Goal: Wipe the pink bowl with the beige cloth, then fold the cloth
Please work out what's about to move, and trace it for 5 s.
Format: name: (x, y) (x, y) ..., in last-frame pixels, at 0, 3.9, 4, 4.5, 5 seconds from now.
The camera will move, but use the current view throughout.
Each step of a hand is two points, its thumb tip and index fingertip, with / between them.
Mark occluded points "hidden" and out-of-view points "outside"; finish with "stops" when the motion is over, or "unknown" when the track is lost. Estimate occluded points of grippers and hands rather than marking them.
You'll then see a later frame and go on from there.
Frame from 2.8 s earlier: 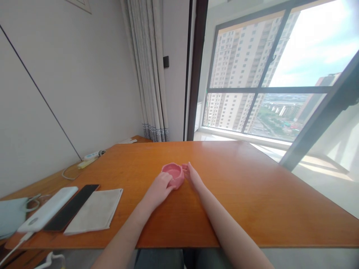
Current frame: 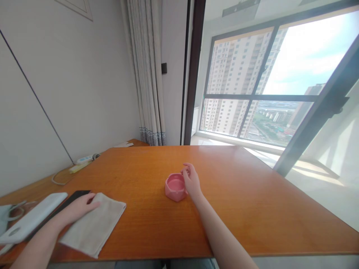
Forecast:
pink bowl: (176, 186) (168, 171) (170, 170) (165, 173) (168, 171)
beige cloth: (95, 223) (169, 184) (171, 183) (168, 186) (168, 185)
left hand: (106, 199)/(103, 199) (163, 172)/(161, 166) (166, 174)/(160, 167) (162, 173)/(158, 165) (165, 174)/(162, 171)
right hand: (184, 170)/(183, 165) (170, 187)/(169, 187) (170, 185)/(169, 184) (169, 188)/(168, 188) (169, 187)/(167, 185)

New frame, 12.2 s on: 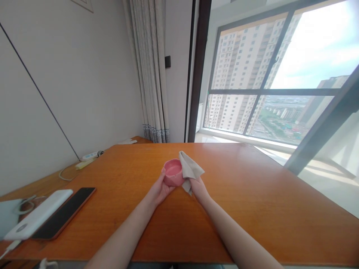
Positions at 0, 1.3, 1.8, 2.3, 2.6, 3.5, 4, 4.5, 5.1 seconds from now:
pink bowl: (173, 173) (180, 172) (178, 187) (180, 181) (178, 186) (177, 186) (181, 183) (172, 178) (183, 181)
left hand: (167, 169)/(173, 166) (168, 169)/(175, 163) (173, 174)/(178, 173) (171, 172)/(178, 170) (171, 174)/(177, 173) (171, 172)/(177, 171) (176, 176)/(178, 173) (163, 172)/(165, 169) (177, 178)/(178, 174)

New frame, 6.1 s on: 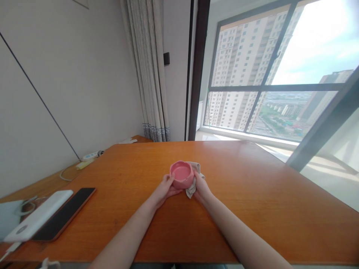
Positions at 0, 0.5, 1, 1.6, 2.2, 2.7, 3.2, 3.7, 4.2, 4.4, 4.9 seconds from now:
pink bowl: (182, 175) (180, 177) (179, 182) (182, 174) (165, 170) (176, 174) (212, 163) (234, 167) (236, 170) stops
beige cloth: (195, 176) (191, 178) (192, 181) (194, 178) (179, 187) (182, 196) (182, 196) (182, 189) stops
left hand: (173, 172)/(177, 175) (174, 173)/(177, 177) (169, 170)/(175, 178) (171, 171)/(179, 175) (158, 167)/(165, 168) (172, 171)/(170, 168) (187, 200)/(189, 185) (185, 203)/(188, 200) (186, 205)/(186, 200) (184, 209)/(187, 202) (178, 208)/(186, 203)
right hand: (192, 167)/(189, 169) (189, 169)/(185, 170) (186, 172)/(184, 174) (190, 169)/(188, 169) (183, 174)/(179, 177) (184, 173)/(185, 165) (218, 164)/(216, 163) (244, 168)/(240, 169) (245, 170)/(241, 173) stops

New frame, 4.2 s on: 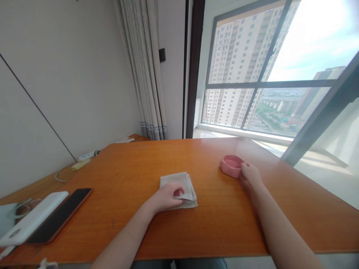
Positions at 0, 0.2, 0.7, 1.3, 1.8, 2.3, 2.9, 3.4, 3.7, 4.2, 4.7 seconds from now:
beige cloth: (179, 188) (178, 188) (179, 188) (156, 189) (159, 195) (159, 196) (160, 198) stops
left hand: (183, 202)/(183, 197) (182, 207)/(184, 199) (176, 205)/(183, 200) (137, 196)/(136, 192) (130, 207)/(136, 203) (128, 206)/(133, 200) (129, 212)/(131, 213) (130, 210)/(127, 214) (131, 209)/(124, 221) (131, 203)/(127, 206) (133, 203)/(129, 198)
right hand: (242, 166)/(237, 169) (241, 165)/(238, 168) (241, 164)/(239, 168) (189, 208)/(180, 203) (190, 208)/(187, 211) (190, 210)/(183, 209) (192, 206)/(190, 211) (192, 212)/(193, 217) (195, 223)/(192, 224) (195, 237)/(190, 216) (195, 235)/(191, 218)

